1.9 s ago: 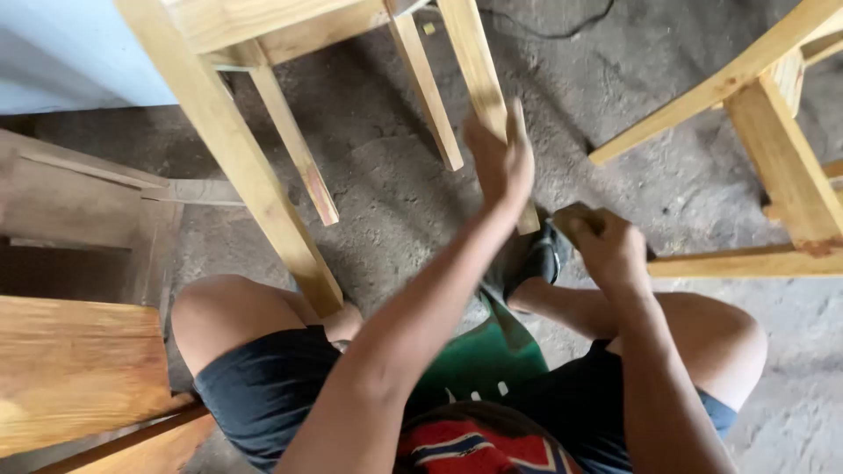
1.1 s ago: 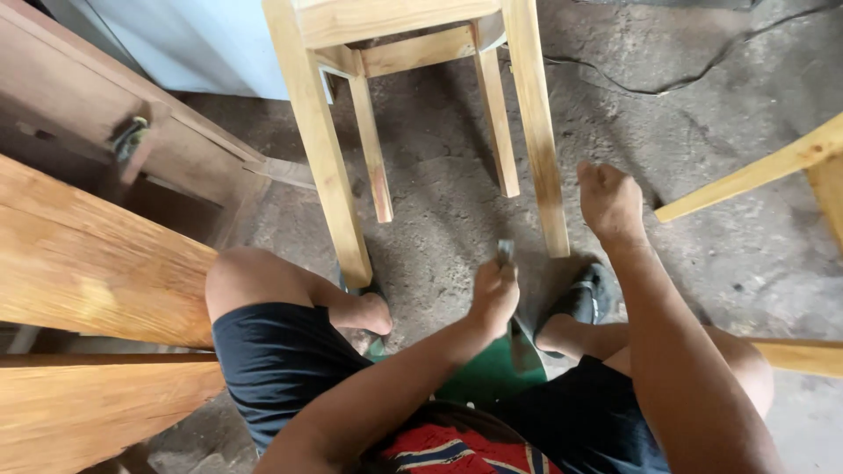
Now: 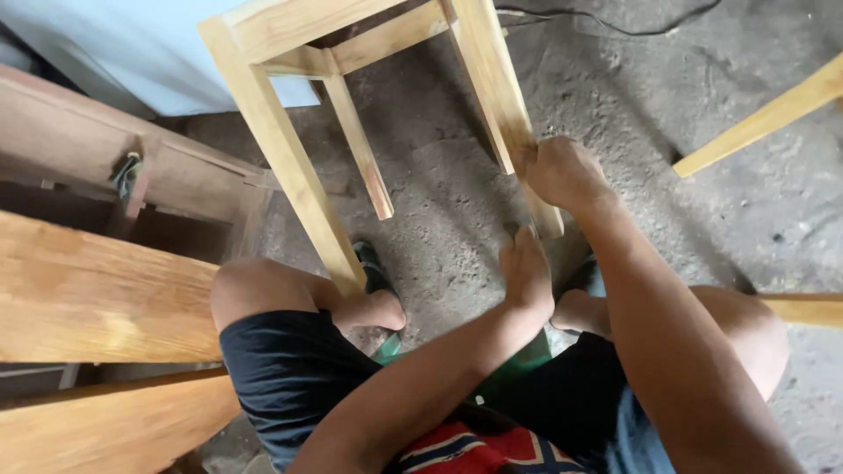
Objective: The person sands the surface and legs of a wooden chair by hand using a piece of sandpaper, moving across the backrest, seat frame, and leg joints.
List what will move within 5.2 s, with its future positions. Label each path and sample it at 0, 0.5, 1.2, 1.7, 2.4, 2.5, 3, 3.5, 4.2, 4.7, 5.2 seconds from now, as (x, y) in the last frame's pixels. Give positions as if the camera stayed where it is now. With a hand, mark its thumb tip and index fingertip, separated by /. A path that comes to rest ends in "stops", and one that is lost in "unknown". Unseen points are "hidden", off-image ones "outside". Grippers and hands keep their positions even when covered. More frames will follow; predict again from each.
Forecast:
pale unfinished wooden chair frame: (369, 39) (375, 28) outside (350, 13) outside outside outside outside outside outside outside
folded piece of sandpaper: (515, 233) (519, 222) (520, 219) (518, 204) (445, 18) outside (467, 70) (458, 51) (482, 100) (474, 70) outside
left hand: (526, 228)/(544, 226) (524, 212)/(538, 207) (527, 216)/(545, 220) (523, 203)/(541, 199) (451, 11)/(475, 26) outside (468, 72)/(475, 53) (460, 35)/(481, 51) (481, 98)/(489, 74) (479, 69)/(470, 39) outside
right hand: (530, 149)/(546, 168) (527, 142)/(542, 157) (525, 125)/(545, 139) (522, 134)/(542, 141) (525, 134)/(537, 135) (528, 137)/(541, 142) (527, 123)/(539, 129) (526, 132)/(545, 137) (551, 128)/(563, 137) (541, 147)/(547, 145) (527, 186)/(548, 165)

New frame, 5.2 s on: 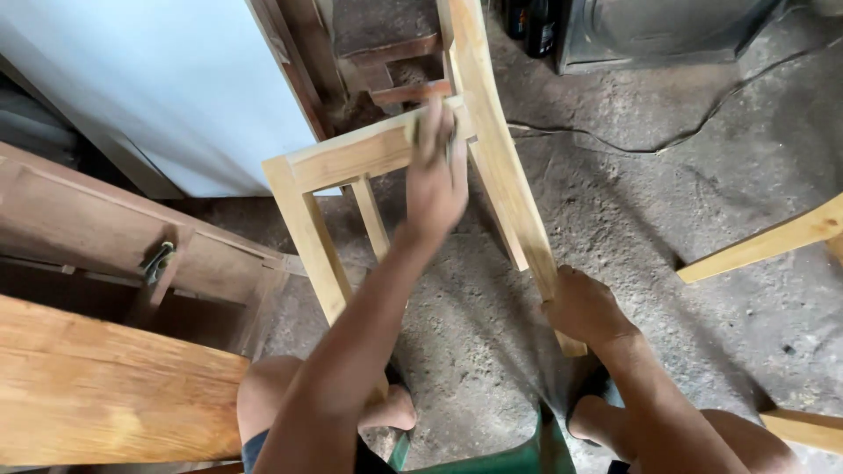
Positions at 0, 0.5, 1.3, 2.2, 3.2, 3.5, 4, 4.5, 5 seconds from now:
pale unfinished wooden chair frame: (395, 145) (416, 125) (398, 152) (398, 152) (420, 129) (419, 132) (426, 141) stops
folded piece of sandpaper: (432, 129) outside (582, 365) (487, 284) (456, 23) (459, 62) (457, 27) (459, 26) (476, 107)
left hand: (458, 147)/(459, 121) outside (580, 406)/(596, 377) (429, 243)/(424, 209) (408, 103)/(398, 144) (403, 108)/(398, 143) (410, 116)/(398, 155) stops
right hand: (544, 312)/(563, 292) (542, 296)/(563, 282) (621, 272)/(643, 260) (488, 295)/(492, 291) (444, 48)/(443, 20) (446, 81)/(438, 52) (444, 43)/(449, 28) (447, 44)/(448, 14) (463, 98)/(463, 71)

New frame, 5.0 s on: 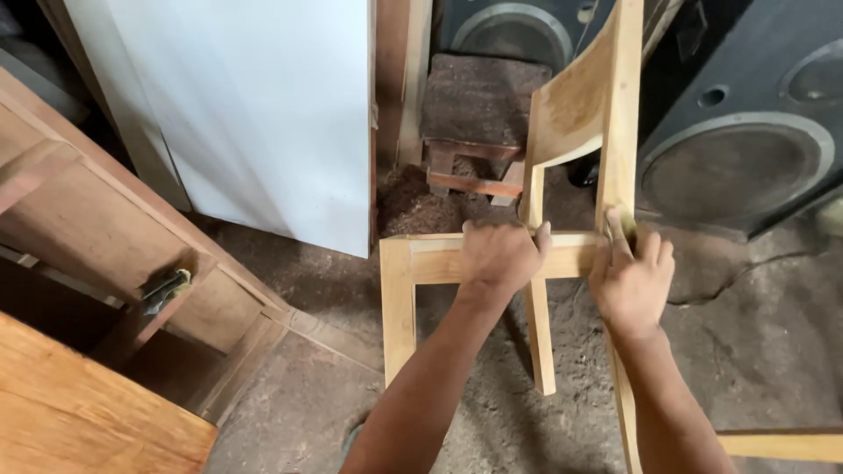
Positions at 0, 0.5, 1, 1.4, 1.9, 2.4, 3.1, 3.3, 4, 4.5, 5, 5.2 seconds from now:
pale unfinished wooden chair frame: (560, 254) (562, 249) (565, 242) (568, 242) (568, 239) (590, 325) outside outside outside (662, 353) (577, 399) (577, 399)
folded piece of sandpaper: (622, 234) (629, 245) (637, 201) (640, 311) (615, 303) outside (793, 298) (792, 290) outside (660, 432) outside outside
left hand: (547, 225)/(520, 255) (549, 225)/(519, 267) (554, 216)/(530, 263) (558, 209)/(528, 241) (554, 204)/(523, 225) unknown
right hand: (609, 221)/(616, 196) (609, 238)/(613, 215) (621, 207)/(623, 180) (618, 320)/(623, 291) (620, 328)/(601, 317) outside outside/(804, 285) outside/(815, 276) outside (714, 427)/(702, 401) outside outside

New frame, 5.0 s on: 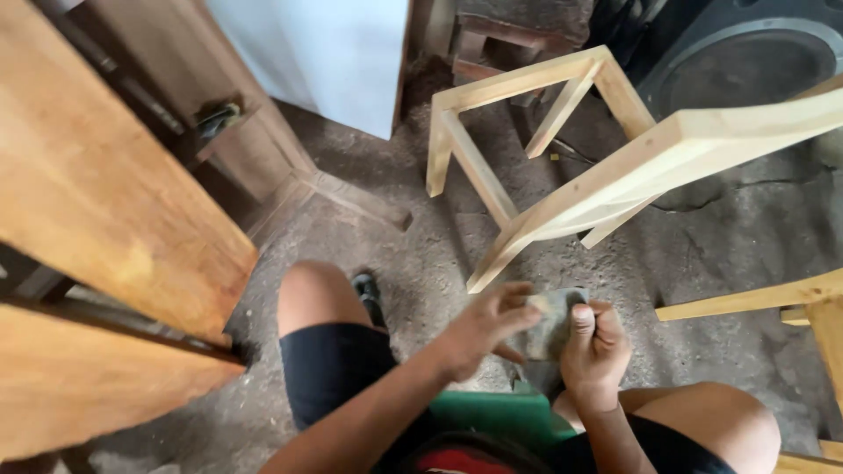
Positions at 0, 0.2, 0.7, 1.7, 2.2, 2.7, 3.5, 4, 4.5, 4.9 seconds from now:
pale unfinished wooden chair frame: (580, 191) (580, 191) (563, 229) (581, 194) (618, 174) (613, 162) (621, 173) (606, 180) (619, 188) (619, 180)
folded piece of sandpaper: (553, 323) (531, 323) (627, 197) (535, 230) (584, 190) (620, 142) (578, 205) (555, 228) (602, 188) (648, 157)
left hand: (533, 305)/(531, 288) (527, 319)/(541, 313) (636, 218)/(633, 180) (553, 225)/(553, 195) (600, 223)/(593, 188) (637, 178)/(642, 127) (606, 207)/(610, 166) (580, 230)/(589, 194) (597, 225)/(602, 182) (638, 197)/(658, 149)
right hand: (576, 306)/(575, 308) (546, 317)/(554, 317) (733, 106)/(703, 149) (775, 104)/(741, 113) (740, 100)/(693, 139) (755, 88)/(719, 122) (841, 87)/(791, 121) (819, 106)/(768, 134) (819, 107)/(762, 143) (824, 106)/(760, 141)

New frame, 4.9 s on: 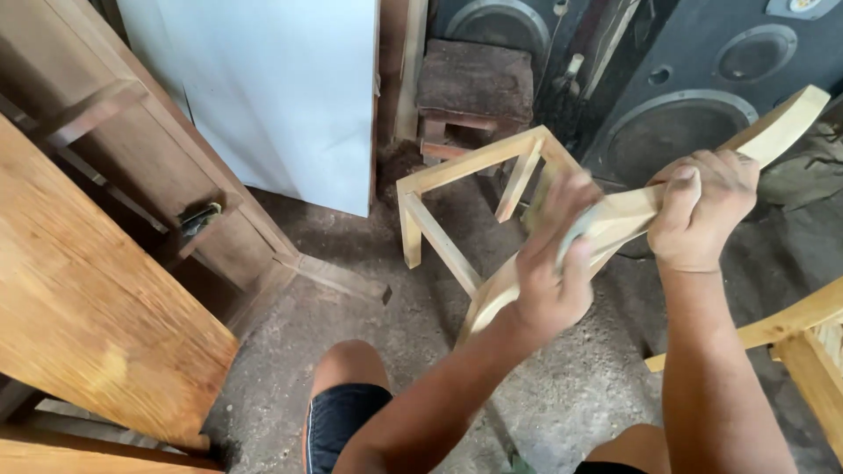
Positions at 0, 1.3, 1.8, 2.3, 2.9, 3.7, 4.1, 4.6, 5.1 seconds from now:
pale unfinished wooden chair frame: (560, 230) hidden hidden hidden (603, 252) (643, 250) (622, 244) (630, 240) (646, 234)
folded piece of sandpaper: (564, 221) (515, 281) (461, 310) (476, 299) (481, 397) outside (789, 162) (721, 184) (659, 290)
left hand: (563, 254)/(569, 215) (521, 304)/(513, 281) (480, 312)/(476, 292) (492, 296)/(487, 270) (485, 396)/(472, 394) (665, 188)/(643, 184) (605, 193)/(608, 214) (654, 147)/(655, 157) (808, 144)/(717, 147)

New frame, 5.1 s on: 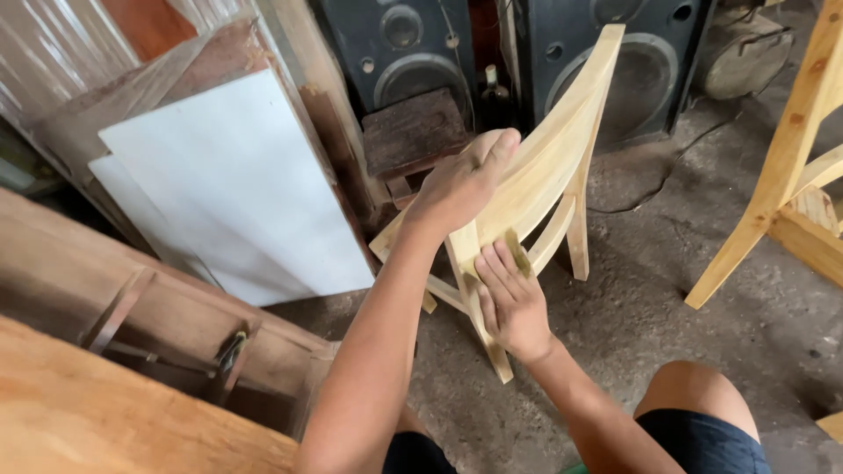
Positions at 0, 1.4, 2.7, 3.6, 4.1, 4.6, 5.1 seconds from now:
pale unfinished wooden chair frame: (507, 211) (522, 205) (500, 215) (500, 215) (505, 212) (492, 231) (492, 231)
folded piece of sandpaper: (508, 257) (602, 136) (524, 321) (552, 379) (565, 373) (562, 382) (537, 362)
left hand: (507, 132)/(503, 134) (525, 186)/(495, 185) (496, 308)/(449, 271) (502, 347)/(489, 320) (485, 262)/(460, 244) (528, 333)/(490, 300) (526, 355)/(545, 344)
right hand: (485, 276)/(479, 247) (593, 143)/(589, 141) (512, 328)/(507, 308) (548, 371)/(553, 373) (555, 354)/(573, 353) (554, 353)/(568, 361) (538, 332)/(550, 337)

